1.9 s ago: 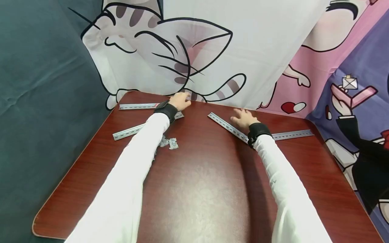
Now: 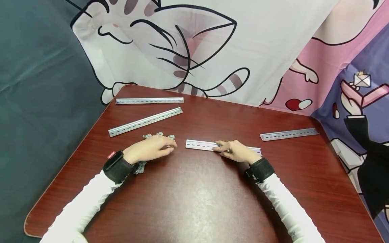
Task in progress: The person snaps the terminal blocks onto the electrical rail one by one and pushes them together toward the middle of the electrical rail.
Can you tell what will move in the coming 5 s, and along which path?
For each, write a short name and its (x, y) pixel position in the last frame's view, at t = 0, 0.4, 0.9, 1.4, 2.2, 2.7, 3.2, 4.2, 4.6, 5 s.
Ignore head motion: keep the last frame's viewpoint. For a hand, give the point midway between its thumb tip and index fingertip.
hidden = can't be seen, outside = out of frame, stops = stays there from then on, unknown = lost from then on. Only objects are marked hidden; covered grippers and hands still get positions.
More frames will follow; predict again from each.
slotted metal DIN rail: (222, 148) (217, 150) (212, 148) stops
gray terminal block: (171, 138) (171, 138) (171, 141) (173, 142) (183, 146) (183, 155) (180, 156) stops
left hand: (170, 149) (166, 150) (165, 144) (166, 144) (172, 149) (165, 171) (166, 172) (166, 174) (167, 173) (158, 153)
right hand: (212, 151) (207, 153) (204, 153) (200, 153) (179, 147) (180, 154) (179, 156) stops

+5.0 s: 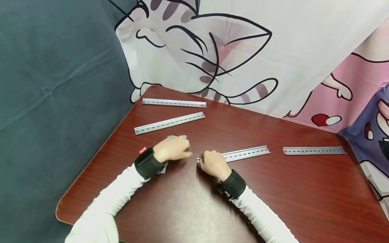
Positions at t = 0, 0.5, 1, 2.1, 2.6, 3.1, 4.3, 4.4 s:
gray terminal block: (184, 141) (185, 142) hidden (202, 143) (208, 143) (214, 152) (213, 157) (213, 157)
left hand: (183, 155) (178, 143) (181, 142) (198, 143) (202, 145) (191, 165) (193, 171) (193, 171)
right hand: (199, 162) (199, 162) (199, 161) (203, 143) (206, 143) (213, 150) (211, 158) (211, 159)

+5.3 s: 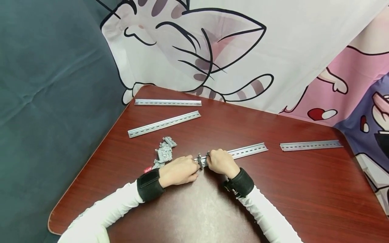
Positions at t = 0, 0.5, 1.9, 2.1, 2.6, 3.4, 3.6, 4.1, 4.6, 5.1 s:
gray terminal block: (170, 142) hidden (188, 142) (195, 141) (212, 146) (251, 149) stops
left hand: (190, 175) (175, 146) (185, 139) (193, 139) (209, 144) (191, 169) (193, 173) stops
right hand: (206, 161) (206, 161) (206, 159) (208, 150) (207, 140) (246, 145) (249, 144) (247, 146) (248, 146) (245, 147)

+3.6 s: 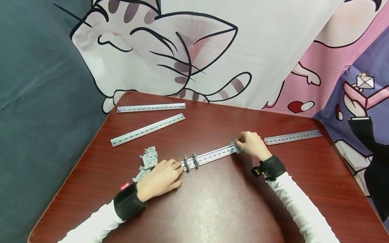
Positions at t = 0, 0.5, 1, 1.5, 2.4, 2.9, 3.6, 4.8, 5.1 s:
gray terminal block: (195, 161) (195, 161) (195, 161) (195, 161) (195, 161) (195, 161) (196, 158) (221, 149) (222, 148)
gray terminal block: (236, 146) (235, 147) (234, 147) (234, 147) (227, 148) stops
right hand: (233, 142) (231, 144) (232, 144) (229, 145) (223, 152) (213, 149) (195, 162) (220, 154) (222, 153)

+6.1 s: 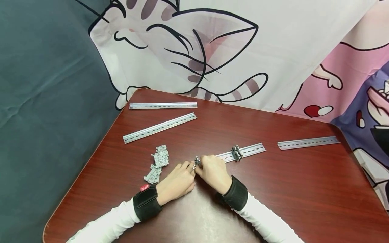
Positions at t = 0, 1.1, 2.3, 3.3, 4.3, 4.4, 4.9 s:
gray terminal block: (198, 163) (204, 161) (216, 158) (229, 154) (232, 152) stops
left hand: (189, 178) (191, 176) (190, 176) (192, 175) (192, 175) (192, 175) (185, 166)
right hand: (195, 168) (202, 166) (215, 162) (228, 157) (234, 157) stops

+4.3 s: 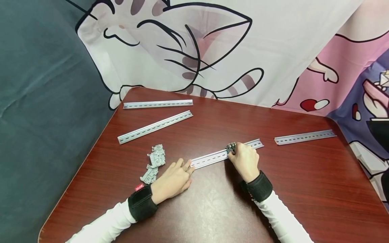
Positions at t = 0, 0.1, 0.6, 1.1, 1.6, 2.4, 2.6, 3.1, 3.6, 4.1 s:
slotted metal DIN rail: (227, 154) (227, 154) (227, 154) (229, 153) (232, 148) (236, 131) (236, 128) (238, 121) (239, 117) (240, 112)
gray terminal block: (229, 150) (229, 150) (231, 150) (232, 149) (235, 144) (238, 126) (240, 124) (241, 117) (242, 112) (243, 108)
gray terminal block: (232, 148) (232, 148) (234, 149) (236, 148) (238, 143) (240, 125) (241, 122) (243, 116) (244, 112) (244, 107)
gray terminal block: (234, 147) (235, 147) (237, 148) (238, 147) (239, 142) (242, 125) (243, 122) (245, 116) (245, 111) hidden
left hand: (189, 174) (188, 174) (181, 166) (162, 166) (151, 164) (148, 166) (148, 166) (150, 166) stops
right hand: (230, 155) (230, 154) (232, 156) (233, 155) (235, 149) (237, 130) (237, 126) (238, 119) (239, 114) (239, 108)

